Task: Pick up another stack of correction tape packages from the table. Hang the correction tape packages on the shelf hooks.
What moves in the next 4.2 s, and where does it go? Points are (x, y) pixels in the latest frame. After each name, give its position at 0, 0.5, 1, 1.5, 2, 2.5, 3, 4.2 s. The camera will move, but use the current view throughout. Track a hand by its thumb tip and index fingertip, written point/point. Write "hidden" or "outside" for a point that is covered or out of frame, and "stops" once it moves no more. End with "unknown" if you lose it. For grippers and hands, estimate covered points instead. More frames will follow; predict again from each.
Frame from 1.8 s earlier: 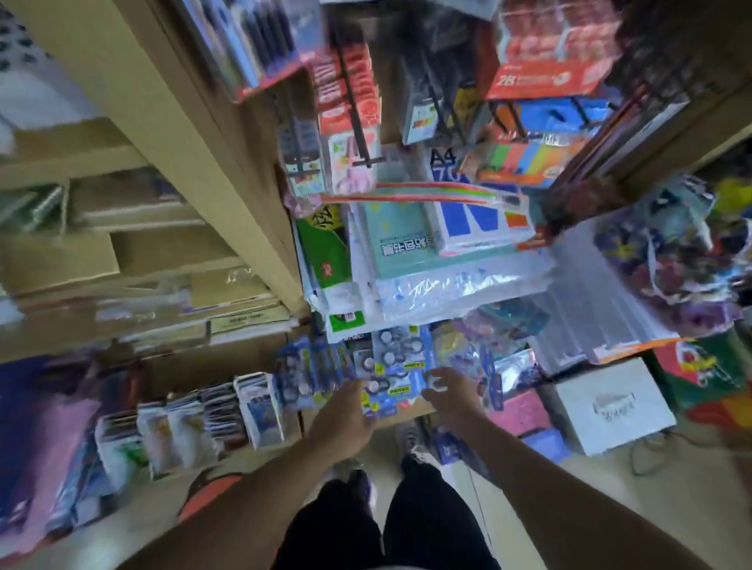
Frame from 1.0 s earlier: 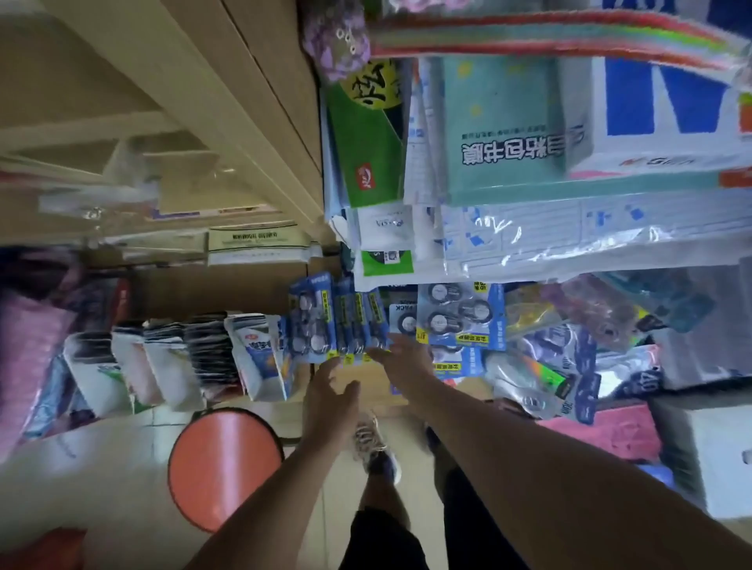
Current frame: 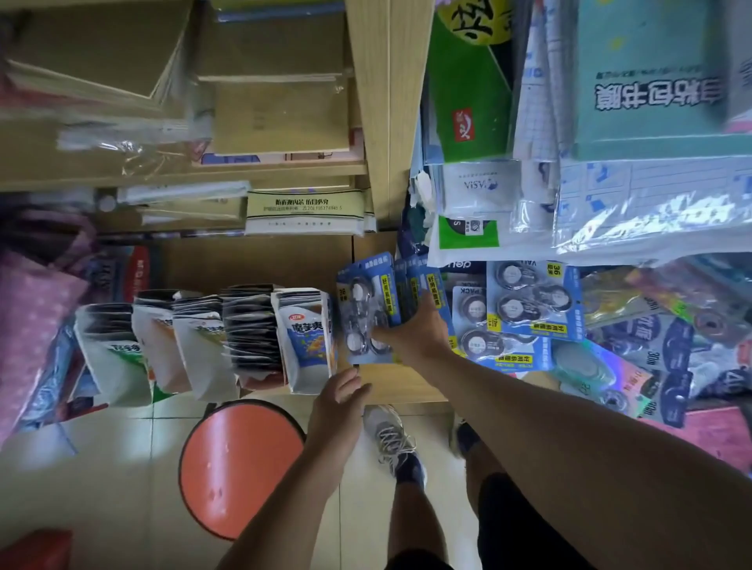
blue correction tape three-pack: (428, 289) (428, 289) (405, 314) (458, 384) hidden hidden hidden hidden
blue correction tape three-pack: (368, 308) (394, 386) (363, 422) (349, 432) (398, 444) hidden hidden hidden
left hand: (367, 390)/(362, 373) (398, 399)/(386, 379) (366, 446)/(343, 426) (359, 474)/(320, 450) outside/(355, 469) unknown
right hand: (367, 333)/(411, 294) (411, 397)/(412, 364) (418, 313)/(435, 311) (474, 381)/(501, 395) unknown

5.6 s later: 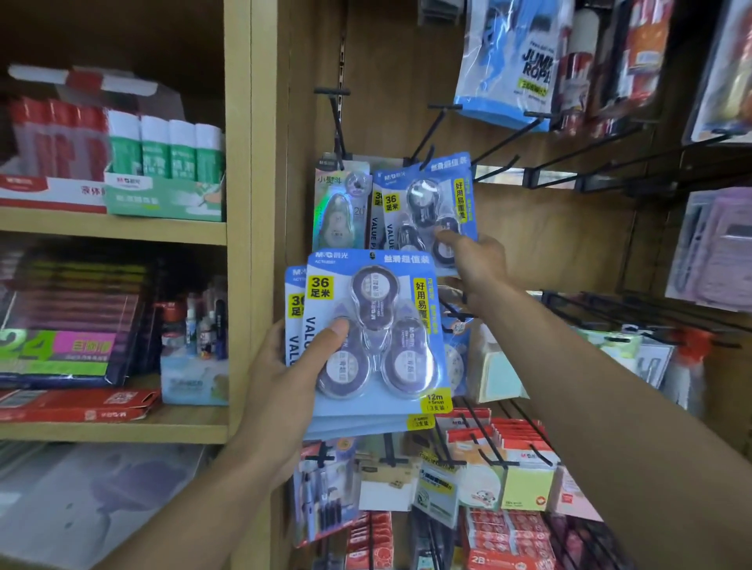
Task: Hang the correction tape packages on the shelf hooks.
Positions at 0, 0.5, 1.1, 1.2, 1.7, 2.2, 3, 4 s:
blue correction tape three-pack: (425, 212) (411, 214) (384, 221) (384, 221) (384, 221) (384, 221) hidden hidden
blue correction tape three-pack: (375, 333) (379, 326) (379, 333) (379, 334) (407, 320) (434, 264) (428, 209) (411, 218)
blue correction tape three-pack: hidden hidden hidden hidden (334, 355) (346, 353) (351, 353) (367, 343)
left hand: (346, 331)/(337, 313) (348, 323)/(338, 308) (358, 328)/(336, 322) (353, 333)/(336, 322) (353, 326)/(333, 308) (363, 374)/(312, 319) (366, 371)/(325, 328) (375, 366)/(344, 319)
right hand: (438, 231)/(442, 234) (417, 228)/(419, 241) (435, 221)/(442, 214) (429, 260)/(439, 240) (418, 347)/(436, 321) (436, 292)/(460, 281) (429, 230)/(439, 226) (411, 225)/(438, 196)

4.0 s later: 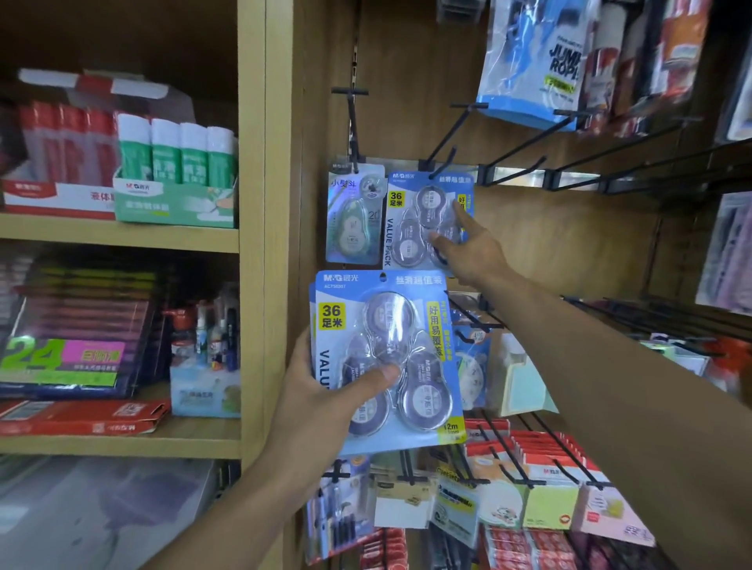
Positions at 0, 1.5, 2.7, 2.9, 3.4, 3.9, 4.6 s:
blue correction tape three-pack: (388, 356) (372, 342) (460, 213) (455, 222) (432, 223) stops
blue correction tape three-pack: hidden hidden (361, 364) (362, 363) (357, 360) (360, 342) (381, 348)
left hand: (398, 381)/(362, 329) (384, 349)/(352, 324) (386, 394)/(339, 343) (388, 393)/(339, 344) (385, 396)/(334, 335) (383, 380)/(345, 328) (409, 372)/(368, 341)
right hand: (428, 229)/(456, 199) (375, 392)/(415, 311) (460, 239)/(507, 187) (461, 242)/(501, 201) (431, 246)/(463, 204) (451, 241)/(470, 204) (406, 377)/(438, 301)

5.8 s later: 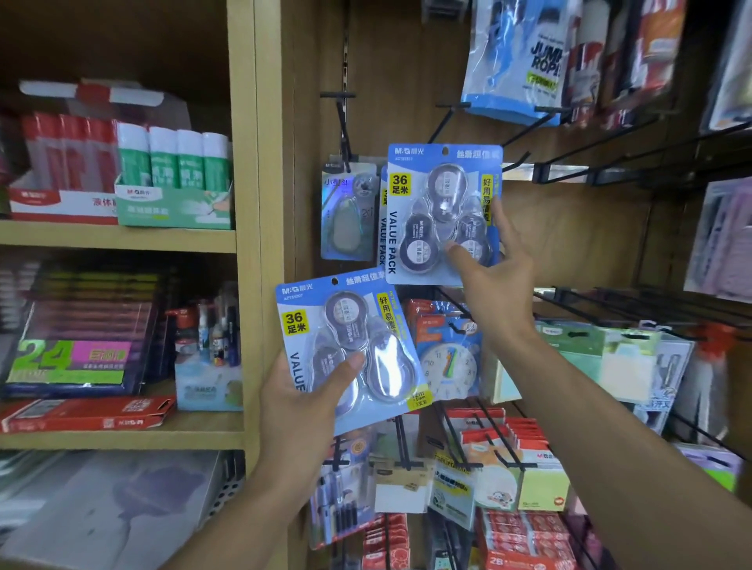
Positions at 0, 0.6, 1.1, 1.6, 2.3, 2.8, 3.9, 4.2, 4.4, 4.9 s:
blue correction tape three-pack: (444, 215) (434, 220) (422, 220) (426, 220) hidden hidden hidden hidden hidden hidden
blue correction tape three-pack: (353, 350) (348, 358) (332, 358) (372, 351) (439, 209) (438, 217) (427, 220) (422, 221) (423, 222) (422, 238)
left hand: (363, 357)/(338, 329) (354, 368)/(335, 341) (340, 374)/(321, 350) (377, 370)/(355, 338) (435, 259)/(389, 198) (420, 271)/(379, 203) (417, 283)/(390, 231) (420, 293)/(395, 244) (423, 297)/(398, 254) (403, 325)/(380, 285)
right hand: (445, 237)/(493, 190) (444, 241)/(477, 194) (425, 243)/(456, 190) (451, 241)/(480, 203) (453, 244)/(494, 189) (448, 253)/(495, 191) (441, 243)/(463, 201) (434, 246)/(461, 203) (430, 256)/(462, 205) (419, 311)/(419, 274)

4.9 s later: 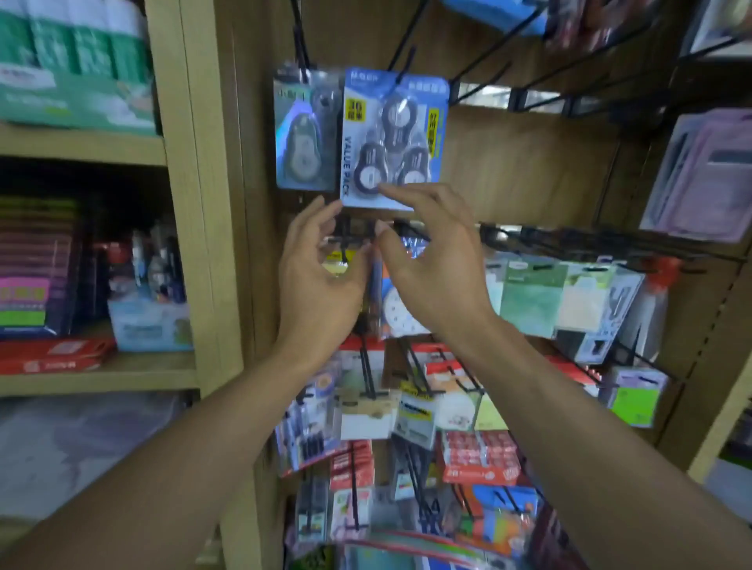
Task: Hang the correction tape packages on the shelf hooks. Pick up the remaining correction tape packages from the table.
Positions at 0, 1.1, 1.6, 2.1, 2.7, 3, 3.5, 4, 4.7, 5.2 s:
left hand: (369, 243)/(343, 199) outside outside outside outside outside outside outside outside outside
right hand: (387, 227)/(388, 185) outside outside outside outside outside outside outside outside outside

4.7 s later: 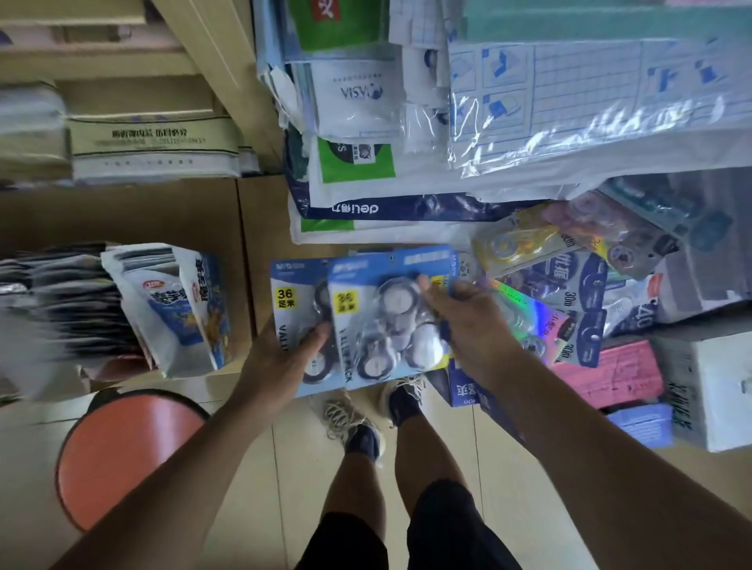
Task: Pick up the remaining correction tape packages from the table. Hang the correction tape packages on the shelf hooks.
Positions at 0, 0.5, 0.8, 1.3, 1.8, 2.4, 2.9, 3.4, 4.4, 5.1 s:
blue correction tape three-pack: (392, 315) (328, 328) (285, 324) (273, 347) (273, 351) (280, 352) (269, 361) hidden hidden hidden
blue correction tape three-pack: (422, 304) (422, 304) (399, 292) (404, 294) (376, 308) (389, 335) (385, 324) hidden hidden hidden
left hand: (326, 324)/(321, 302) (351, 336)/(341, 324) (321, 343)/(295, 314) (307, 355)/(277, 332) (311, 356)/(279, 332) (310, 355)/(279, 332) (306, 358)/(277, 336) (219, 441)/(191, 332) unknown
right hand: (406, 281)/(416, 303) (369, 285)/(375, 296) (413, 288)/(404, 322) (407, 294)/(413, 317) (385, 300)/(406, 305) (385, 346)/(398, 337) (380, 324)/(392, 325) (443, 462)/(442, 381) unknown

